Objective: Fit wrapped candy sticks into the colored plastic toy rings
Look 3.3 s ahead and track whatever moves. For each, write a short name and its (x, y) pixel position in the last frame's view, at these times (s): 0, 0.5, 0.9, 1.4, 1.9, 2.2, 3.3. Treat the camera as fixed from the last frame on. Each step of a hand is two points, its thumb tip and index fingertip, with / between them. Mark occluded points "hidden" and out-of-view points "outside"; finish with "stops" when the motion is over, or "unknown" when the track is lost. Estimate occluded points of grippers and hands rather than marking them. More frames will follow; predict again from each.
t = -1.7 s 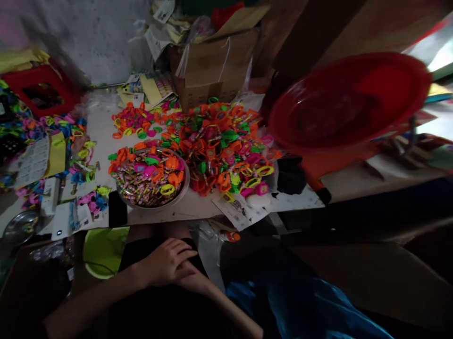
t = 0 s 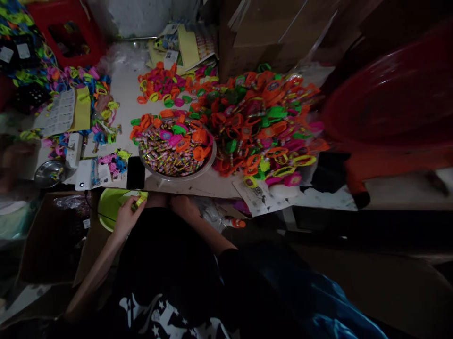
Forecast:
yellow plastic toy ring: (139, 201) (156, 216) (157, 217) (163, 220) (159, 212) (161, 217) (171, 234)
bunch of wrapped candy sticks: (187, 213) (176, 216) (176, 218) (166, 225) (169, 216) (170, 219) (182, 235)
left hand: (145, 202)/(141, 203) (160, 220)/(159, 215) (161, 221)/(160, 216) (160, 221)/(159, 219) (161, 214)/(160, 213) (163, 216)/(166, 209) (174, 238)/(169, 232)
right hand: (169, 207)/(171, 202) (171, 224)/(168, 218) (170, 222)/(169, 217) (168, 224)/(162, 220) (168, 215)/(164, 212) (171, 218)/(167, 218) (182, 238)/(179, 234)

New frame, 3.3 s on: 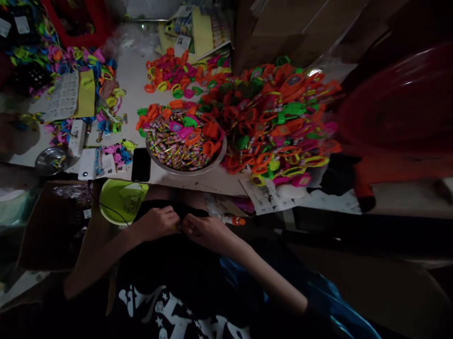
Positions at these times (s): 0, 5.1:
bunch of wrapped candy sticks: (189, 229) (196, 243)
right hand: (189, 231)/(186, 227) (184, 243)/(187, 241)

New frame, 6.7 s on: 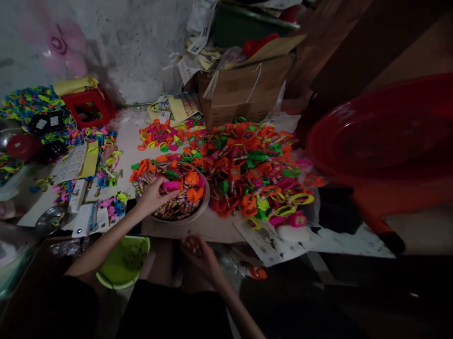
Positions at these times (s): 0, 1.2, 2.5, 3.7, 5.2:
pink plastic toy ring: (171, 186) (164, 292) (162, 306) hidden hidden
bunch of wrapped candy sticks: (193, 247) (186, 320) (188, 322) (246, 216) (210, 224)
left hand: (174, 190)/(169, 188) (162, 287)/(163, 283) (170, 317)/(174, 299) unknown
right hand: (183, 249)/(184, 241) (185, 319)/(172, 295) (188, 324)/(174, 308) (238, 213)/(241, 213) (206, 222)/(205, 222)

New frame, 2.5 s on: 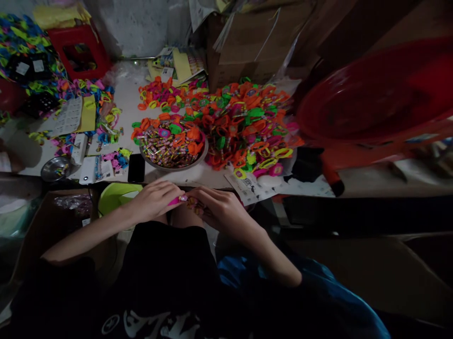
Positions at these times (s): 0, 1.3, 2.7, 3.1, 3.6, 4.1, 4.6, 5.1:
orange plastic toy ring: (193, 149) (193, 149) (193, 149) (192, 146) (188, 152) (178, 163) (186, 166) (192, 154)
bunch of wrapped candy sticks: (195, 204) (239, 154) (204, 174) (206, 168) (210, 167) (198, 154) (197, 161) (200, 162)
right hand: (195, 206)/(185, 199) (233, 152)/(235, 153) (201, 172)/(200, 173) (202, 167)/(203, 168) (205, 162)/(205, 165) (185, 155)/(189, 152) (186, 161)/(188, 164) (192, 159)/(197, 156)

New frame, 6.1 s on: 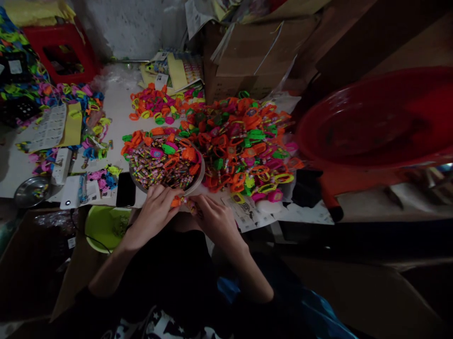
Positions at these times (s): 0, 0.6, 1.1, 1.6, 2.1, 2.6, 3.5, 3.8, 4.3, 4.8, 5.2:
orange plastic toy ring: (176, 202) (178, 206) (174, 214) hidden hidden hidden hidden hidden hidden hidden hidden
orange plastic toy ring: (194, 169) (194, 169) (194, 169) (193, 168) (193, 168) (187, 192) (179, 196) (175, 199) (176, 206) hidden hidden
bunch of wrapped candy sticks: (193, 207) (187, 215) (185, 220) (300, 152) (225, 184) (214, 187) (192, 204) (187, 207) (187, 210) (277, 172) (219, 192)
left hand: (178, 204)/(184, 194) (177, 209)/(181, 205) (178, 215)/(178, 211) (194, 175)/(193, 166) (195, 170)/(196, 167) (193, 197)/(193, 193) (179, 198)/(180, 196) (175, 198)/(178, 195) (175, 209)/(178, 203) (171, 171)/(173, 162) (175, 167)/(176, 161)
right hand: (196, 206)/(188, 203) (192, 215)/(184, 212) (189, 220)/(183, 220) (281, 147)/(287, 139) (219, 185)/(218, 183) (205, 188)/(203, 181) (193, 205)/(183, 192) (190, 209)/(177, 200) (185, 214)/(180, 212) (257, 164)/(265, 158) (210, 190)/(208, 189)

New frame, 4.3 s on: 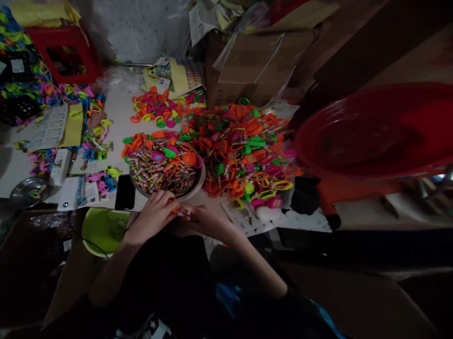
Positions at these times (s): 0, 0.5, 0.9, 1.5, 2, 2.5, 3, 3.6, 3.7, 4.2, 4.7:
orange plastic toy ring: (172, 166) (172, 168) (171, 171) (171, 174) (180, 201) (179, 205) (178, 204) (179, 203) (179, 202) stops
bunch of wrapped candy sticks: (188, 216) (279, 180) (220, 198) (206, 204) (199, 208) (199, 212) (193, 214) (193, 213) (192, 213) (192, 212) (194, 210)
left hand: (176, 214)/(179, 208) (172, 175)/(174, 166) (176, 171)/(177, 165) (172, 176)/(171, 172) (184, 203)/(180, 199) (183, 207)/(180, 203) (180, 207)/(179, 201) (180, 211)/(181, 205) stops
right hand: (186, 219)/(181, 217) (260, 171)/(267, 165) (211, 196)/(209, 194) (196, 205)/(193, 202) (192, 210)/(187, 201) (194, 211)/(188, 204) (191, 214)/(185, 206) (195, 215)/(186, 209) (195, 215)/(186, 210) (192, 213)/(187, 209) (191, 212)/(185, 205)

